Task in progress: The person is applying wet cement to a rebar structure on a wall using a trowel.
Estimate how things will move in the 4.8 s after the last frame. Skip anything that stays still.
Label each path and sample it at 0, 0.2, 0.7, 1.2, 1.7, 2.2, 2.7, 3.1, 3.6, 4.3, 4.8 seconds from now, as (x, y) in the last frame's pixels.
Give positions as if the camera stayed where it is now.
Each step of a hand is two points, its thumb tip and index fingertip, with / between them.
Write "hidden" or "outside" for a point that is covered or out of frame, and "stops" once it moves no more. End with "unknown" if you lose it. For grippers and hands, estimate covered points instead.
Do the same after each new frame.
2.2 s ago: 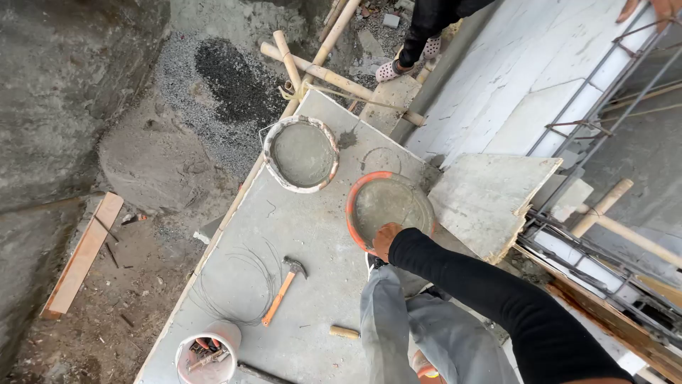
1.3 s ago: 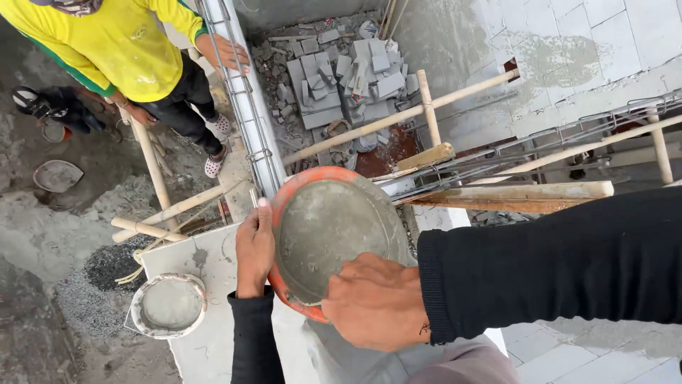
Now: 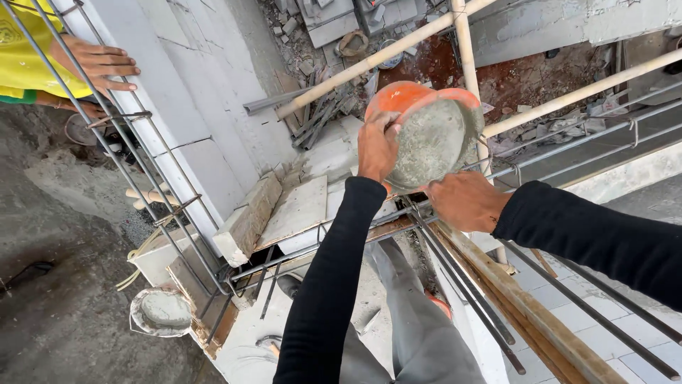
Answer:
orange bucket of wet cement: (424, 137) (427, 137) (421, 141) (408, 96) (413, 113) (417, 133) (421, 83) (413, 108) (418, 128) (431, 125) (422, 137)
left hand: (394, 126)/(397, 116) (403, 135)/(408, 123) (380, 131)/(382, 111) (369, 100)/(367, 80) (381, 128)/(382, 112) (375, 125)/(374, 109) (380, 98)/(379, 80) (384, 132)/(385, 119) (378, 120)/(378, 103) (401, 154)/(402, 145) (386, 151)/(384, 140)
right hand: (434, 200)/(445, 200) (434, 202)/(451, 205) (423, 184)/(440, 186) (430, 173)/(438, 171) (432, 196)/(439, 192) (420, 172)/(443, 177) (440, 175)/(446, 173) (428, 198)/(433, 194) (424, 174)/(439, 177) (450, 219)/(453, 217) (433, 217)/(435, 214)

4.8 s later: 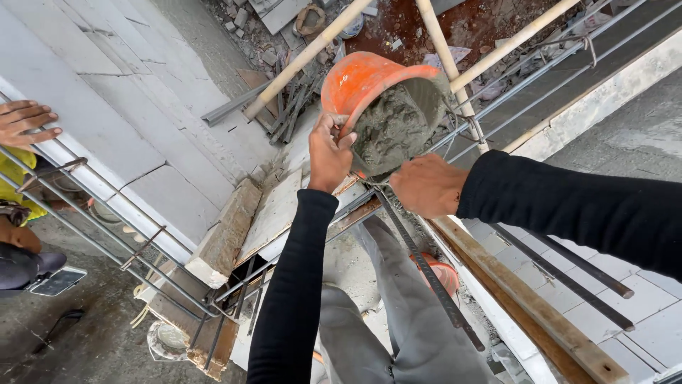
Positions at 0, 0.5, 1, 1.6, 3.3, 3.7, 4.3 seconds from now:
orange bucket of wet cement: (386, 113) (395, 117) (403, 121) (401, 147) (327, 345) (368, 350) (307, 296)
left hand: (353, 134)/(349, 123) (353, 125)/(348, 113) (379, 167)/(375, 162) (354, 152)/(349, 140) outside unknown
right hand: (410, 195)/(413, 192) (414, 187)/(417, 181) (434, 219)/(436, 214) (417, 224)/(421, 212) outside outside/(331, 377) (406, 352)/(400, 356)

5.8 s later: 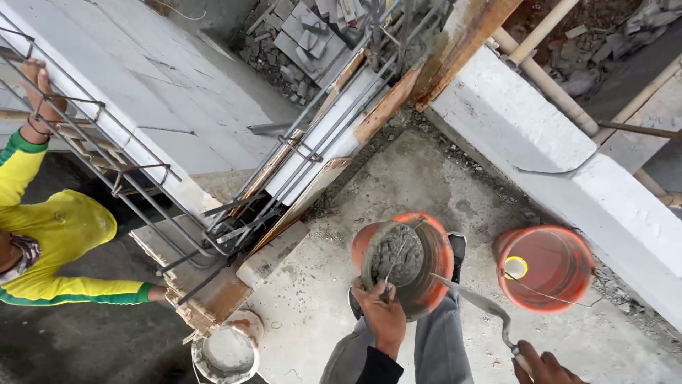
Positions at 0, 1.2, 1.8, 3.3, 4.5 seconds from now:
orange bucket of wet cement: (405, 265) (388, 242) (402, 205) (377, 242) (379, 244)
wooden-handled trowel: hidden (433, 280) (551, 191) (440, 140) (462, 224)
left hand: (390, 293)/(382, 276) (370, 301)/(373, 302) (377, 273)/(360, 286) (379, 311)/(363, 313) (389, 279)/(379, 283)

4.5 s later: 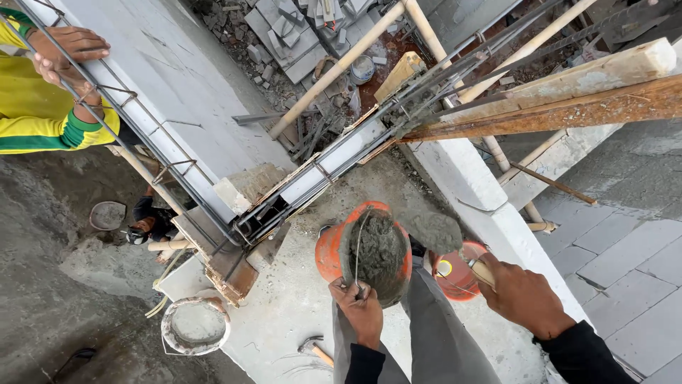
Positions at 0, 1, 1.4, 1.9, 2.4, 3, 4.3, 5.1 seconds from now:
orange bucket of wet cement: (365, 254) (394, 220) (392, 214) (364, 226) (362, 258) (358, 260) (329, 249) (375, 250)
wooden-handled trowel: (456, 247) (431, 231) (426, 245) (454, 187) (444, 168) (434, 186) (470, 192) (518, 86)
left hand: (370, 286)/(363, 288) (386, 270)/(377, 276) (377, 258)/(366, 255) (359, 268)/(352, 277) (361, 297)/(352, 306) (358, 298)/(350, 302) (342, 283)/(336, 287) (378, 286)/(371, 286)
right hand: (478, 275)/(481, 251) (463, 241)/(451, 227) (464, 268)/(464, 258) (465, 221)/(472, 224) (449, 189)/(448, 191) (426, 211)/(435, 193) (506, 247)/(518, 224) (601, 97)/(595, 79)

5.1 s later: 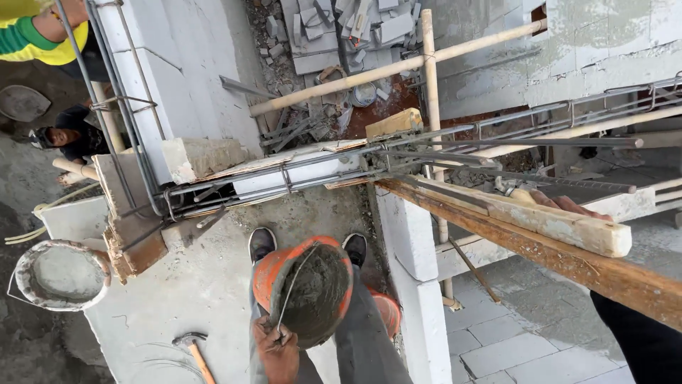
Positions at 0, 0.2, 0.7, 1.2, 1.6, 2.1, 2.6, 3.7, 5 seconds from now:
orange bucket of wet cement: (305, 290) (325, 297) (343, 294) (320, 292) (322, 289) (336, 303) (329, 308) (339, 268) (333, 289)
wooden-handled trowel: (501, 190) (475, 179) (466, 169) (481, 172) (549, 219) (405, 288) (347, 311) hidden (540, 163)
left hand: (292, 330)/(284, 329) (311, 339)/(307, 346) (338, 340)/(330, 341) (318, 339)/(314, 348) (318, 331)/(311, 334) (325, 352)/(322, 362) (299, 368)/outside (324, 317)/(315, 331) (319, 339)/(313, 347)
right hand: (563, 236)/(564, 217) (513, 206)/(508, 181) (494, 188)/(482, 164) (516, 194)/(507, 174) (573, 295)/(581, 276) (437, 315)/(442, 317) (385, 342)/(381, 321) (636, 263)/(627, 230) (576, 203)/(579, 174)

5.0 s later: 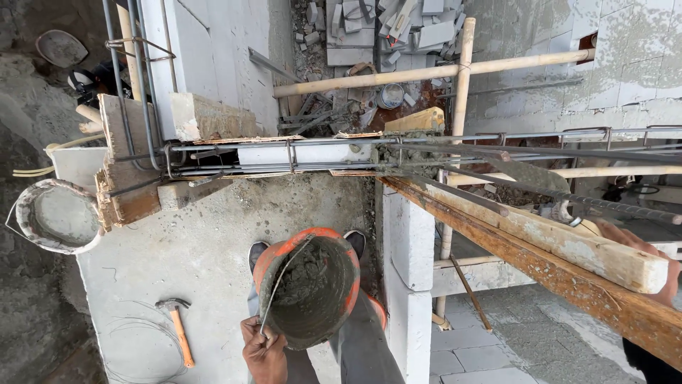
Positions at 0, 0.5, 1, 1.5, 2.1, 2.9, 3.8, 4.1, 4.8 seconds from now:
orange bucket of wet cement: (307, 287) (308, 293) (308, 298) (286, 281) (245, 274) (306, 296) (292, 280) (298, 284) (261, 259)
wooden-handled trowel: (554, 194) (484, 190) (445, 228) (398, 274) (356, 68) (459, 148) (446, 150) (443, 149) hidden
right hand: (587, 246)/(597, 214) (495, 233)/(500, 208) (484, 277)/(498, 284) (391, 342)/(413, 315) (386, 75)/(400, 77) (498, 157)/(480, 138) (483, 159)/(463, 143) (481, 158)/(462, 139) unknown

